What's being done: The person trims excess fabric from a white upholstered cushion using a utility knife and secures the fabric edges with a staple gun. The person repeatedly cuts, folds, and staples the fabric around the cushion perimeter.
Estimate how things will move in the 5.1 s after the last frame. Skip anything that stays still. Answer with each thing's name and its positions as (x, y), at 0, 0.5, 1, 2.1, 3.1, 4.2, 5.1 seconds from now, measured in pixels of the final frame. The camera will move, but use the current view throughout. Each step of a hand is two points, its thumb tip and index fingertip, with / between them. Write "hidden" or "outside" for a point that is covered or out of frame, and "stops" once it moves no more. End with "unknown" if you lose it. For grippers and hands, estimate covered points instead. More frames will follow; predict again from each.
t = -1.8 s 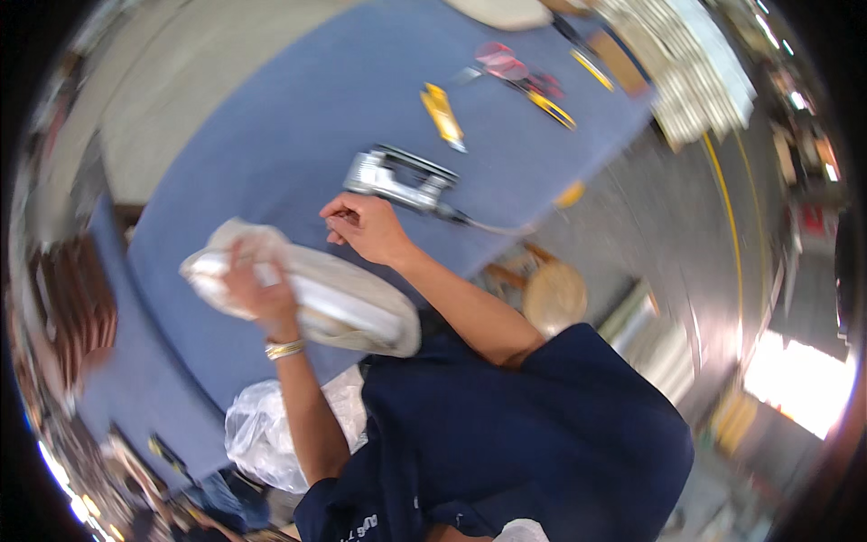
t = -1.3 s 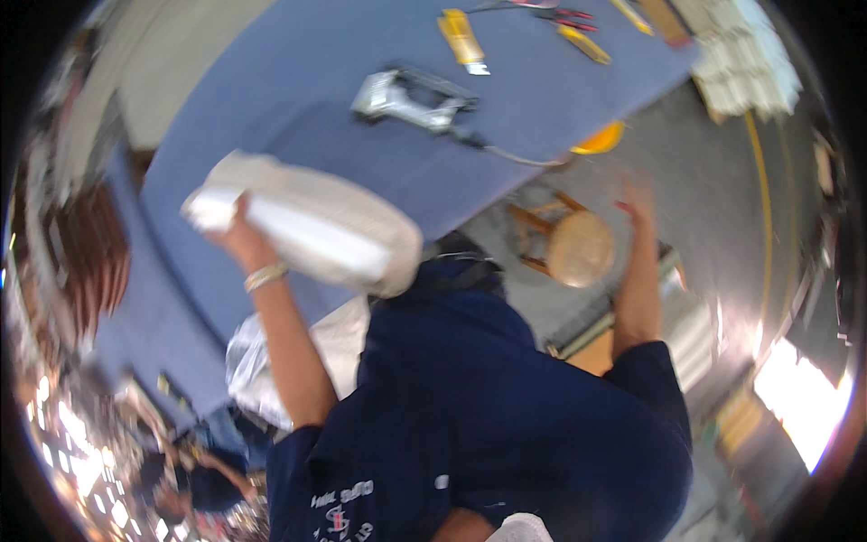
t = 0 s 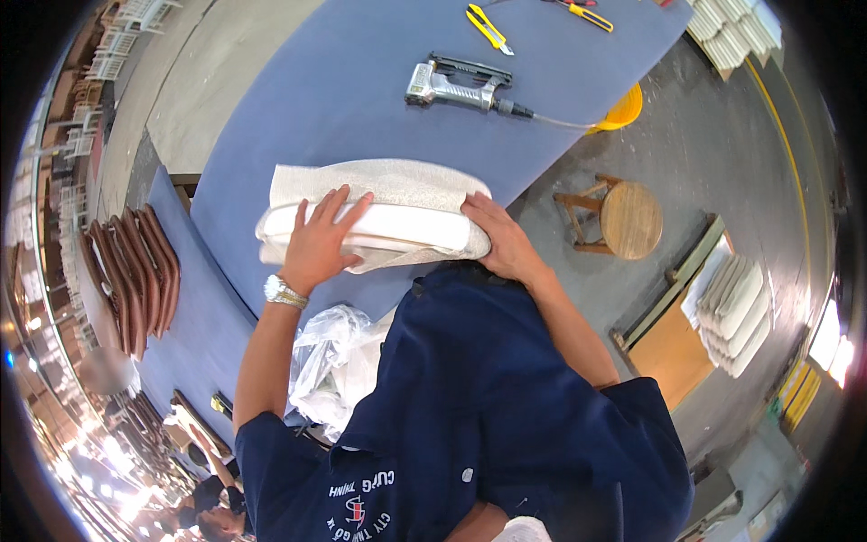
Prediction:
white upholstered cushion: (375, 217) (347, 151) (369, 217) (374, 188) (364, 177) (358, 167) (346, 149)
left hand: (358, 251)/(369, 193) (344, 236)/(314, 179) (378, 248)/(348, 208) (400, 151)/(374, 102) (387, 154)/(376, 114) (386, 158)/(377, 118) (391, 162)/(356, 104)
right hand: (465, 248)/(462, 204) (365, 152)/(386, 89) (383, 130)/(399, 128) (390, 126)/(394, 104) (393, 124)/(392, 110) (395, 128)/(396, 119) (370, 111)/(378, 126)

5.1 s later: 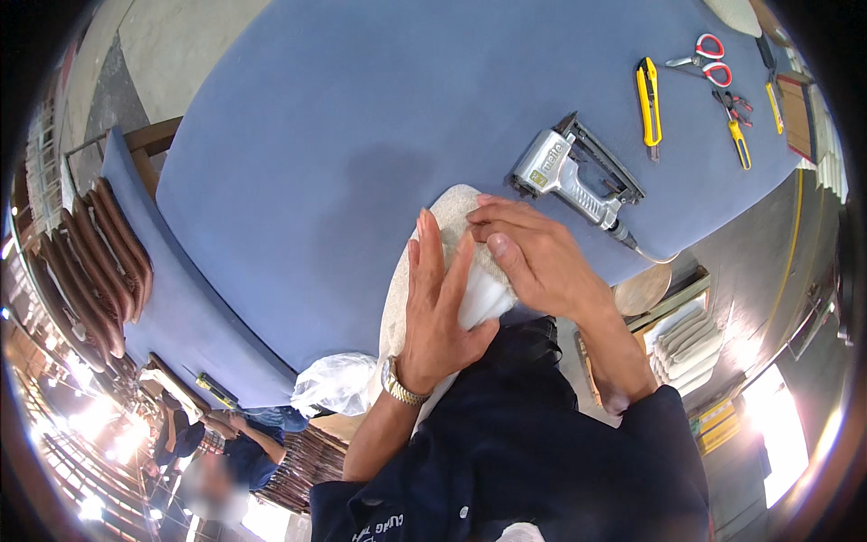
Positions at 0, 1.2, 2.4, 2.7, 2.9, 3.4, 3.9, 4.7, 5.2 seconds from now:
white upholstered cushion: (436, 287) (450, 295) (449, 282) (450, 295) (448, 314) (447, 321) (450, 308) (446, 338) (459, 322)
silver pneumatic staple gun: (576, 173) (612, 259) (551, 320) (547, 313) (544, 311) (554, 316) (544, 306) (607, 226) (619, 215)
left hand: (487, 306)/(471, 230) (476, 296)/(488, 241) (478, 296)/(487, 238) (482, 290)/(490, 234) (474, 286)/(484, 244) (477, 282)/(478, 272) (481, 285)/(474, 279) (470, 281)/(442, 218) (466, 296)/(441, 243)
right hand: (488, 246)/(479, 239) (581, 273)/(596, 214) (538, 343)/(539, 262) (536, 334)/(543, 259) (537, 330)/(549, 266) (539, 332)/(558, 272) (531, 330)/(542, 260) (599, 245)/(613, 201) (630, 125)/(646, 105)

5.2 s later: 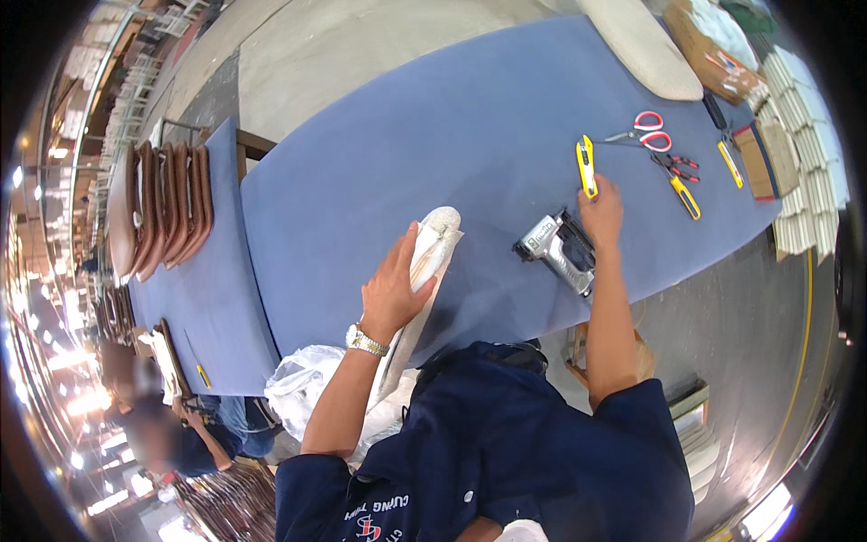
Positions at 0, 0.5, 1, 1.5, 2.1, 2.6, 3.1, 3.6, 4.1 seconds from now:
white upholstered cushion: (417, 291) (412, 257) (404, 272) (395, 249) (377, 238) (378, 231) (374, 235) stops
large yellow utility knife: (587, 168) (566, 128) (377, 181) (353, 152) (300, 192) (321, 172) (321, 168) (327, 167) (333, 160)
left hand: (428, 279)/(415, 223) (407, 198)/(378, 169) (400, 204)/(370, 172) (345, 171)/(342, 163) (303, 194)/(308, 180) (334, 184)/(331, 171) (339, 181)/(334, 168) (345, 191)/(340, 171) (354, 192)/(346, 170)
right hand: (580, 192)/(595, 177) (557, 147)/(563, 129) (365, 218)/(374, 168) (337, 213)/(328, 192) (387, 163)/(386, 157) (370, 157)/(368, 149) (373, 155)/(374, 148) stops

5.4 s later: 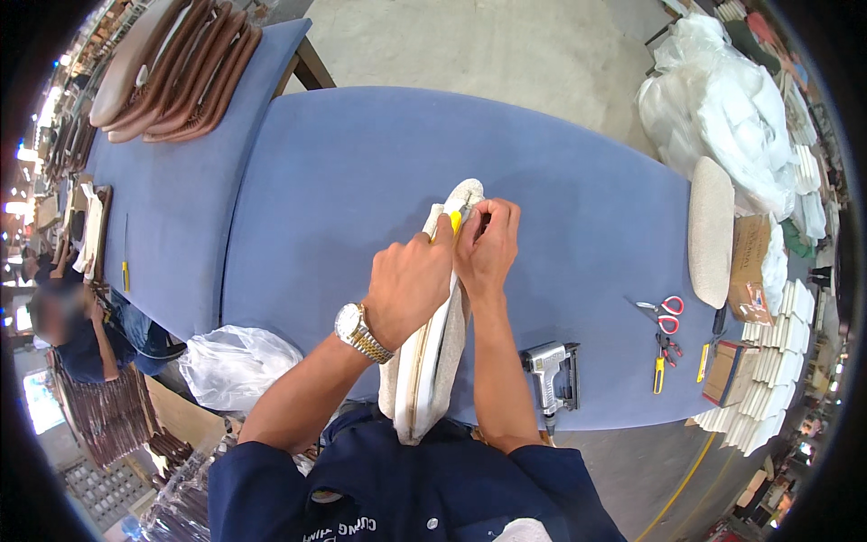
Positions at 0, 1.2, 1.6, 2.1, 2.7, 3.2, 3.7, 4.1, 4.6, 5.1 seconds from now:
white upholstered cushion: (431, 318) (433, 327) (432, 319) (433, 323) (452, 308) (396, 306) (334, 321) (358, 322) (408, 328) (387, 324)
large yellow utility knife: (454, 222) (462, 219) (461, 218) (457, 223) (520, 324) (538, 478) (625, 440) (617, 418) (601, 377) (601, 377)
left hand: (444, 257)/(440, 222) (452, 249)/(450, 222) (451, 243)/(451, 214) (449, 250)/(444, 215) (512, 359)/(530, 312) (388, 285)/(367, 235) (302, 318)/(292, 312) (324, 323)/(350, 313) (364, 311)/(384, 297) (340, 341)/(347, 329)
right hand: (473, 213)/(480, 207) (483, 214)/(486, 211) (483, 207)/(486, 203) (483, 227)/(483, 221) (520, 328)/(521, 320) (559, 468)/(555, 469) (632, 430)/(647, 419) (604, 359)/(620, 336) (398, 355)/(412, 318) (457, 379)/(453, 369)

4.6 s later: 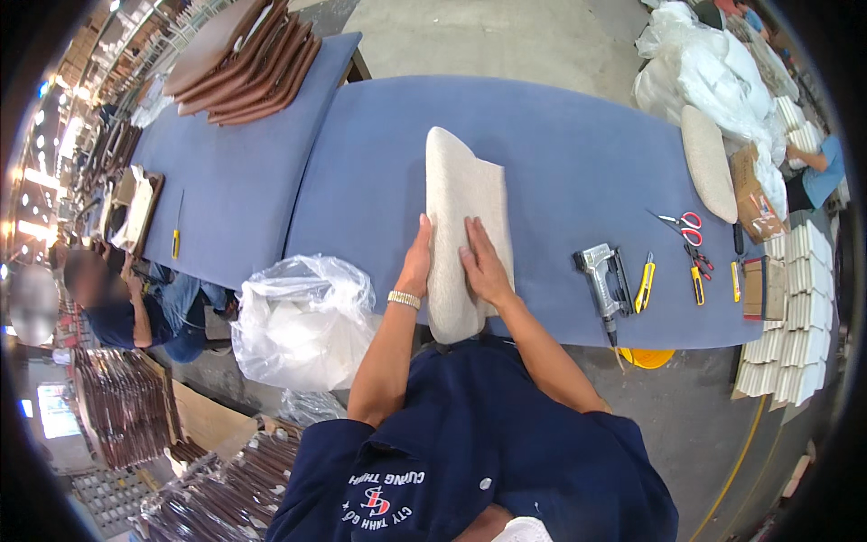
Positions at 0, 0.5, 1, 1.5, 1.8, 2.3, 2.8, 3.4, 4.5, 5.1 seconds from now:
white upholstered cushion: (465, 233) (442, 250) (452, 249) (468, 259) (464, 260) (467, 262) (480, 285) (525, 278) (528, 259) (531, 252)
left hand: (426, 220)/(439, 221) (400, 266)/(403, 268) (403, 257)/(424, 263) (391, 275)/(366, 260) (391, 315)/(385, 319) (370, 314)/(370, 317) (358, 331)/(366, 348) (548, 247)/(546, 237) (549, 245)/(546, 231) (556, 270)/(548, 228)
right hand: (460, 251)/(469, 218) (512, 296)/(506, 297) (513, 286)/(504, 299) (546, 306)/(546, 300) (575, 256)/(571, 264) (548, 254)/(546, 261) (563, 259)/(568, 269) (566, 271)/(568, 276) (554, 268)/(555, 274) (562, 272)/(560, 274)

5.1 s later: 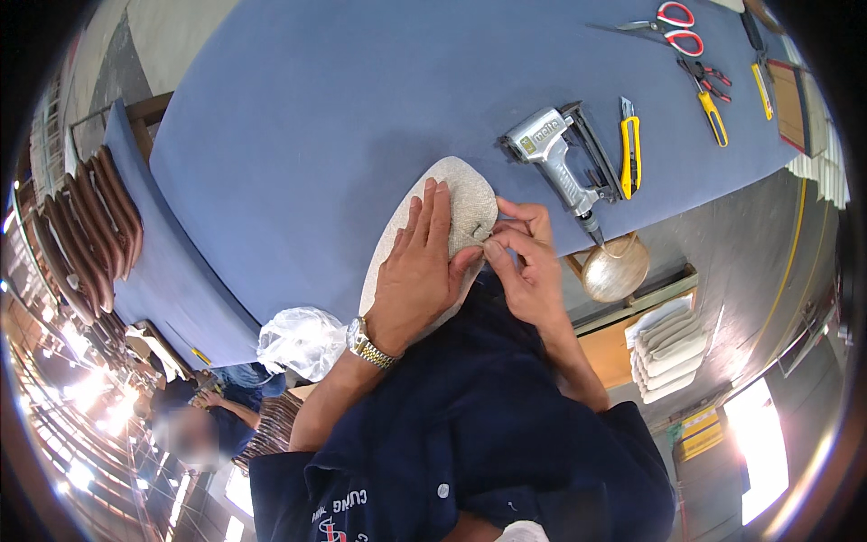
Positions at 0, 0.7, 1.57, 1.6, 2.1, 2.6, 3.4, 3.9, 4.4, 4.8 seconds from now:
white upholstered cushion: (427, 251) (420, 259) (422, 255) (422, 254) (425, 247) (421, 260) (418, 250) (408, 268) (389, 243) (394, 273)
silver pneumatic staple gun: (561, 159) (588, 251) (541, 296) (541, 296) (538, 303) (530, 287) (527, 312) (545, 284) (530, 194) (530, 194)
left hand: (475, 251)/(436, 184) (482, 245)/(452, 182) (481, 261)/(458, 187) (481, 262)/(459, 187) (477, 257)/(456, 185) (471, 255)/(440, 189) (465, 254)/(443, 193) (462, 246)/(428, 189) (349, 182)/(311, 158) (399, 333)/(406, 306)
right hand: (484, 250)/(484, 248) (556, 272)/(561, 227) (526, 309)/(532, 272) (527, 309)/(531, 271) (521, 315)/(526, 263) (520, 319)/(523, 262) (510, 322)/(514, 273) (530, 309)/(534, 261) (428, 302)/(433, 298) (409, 302)/(435, 306)

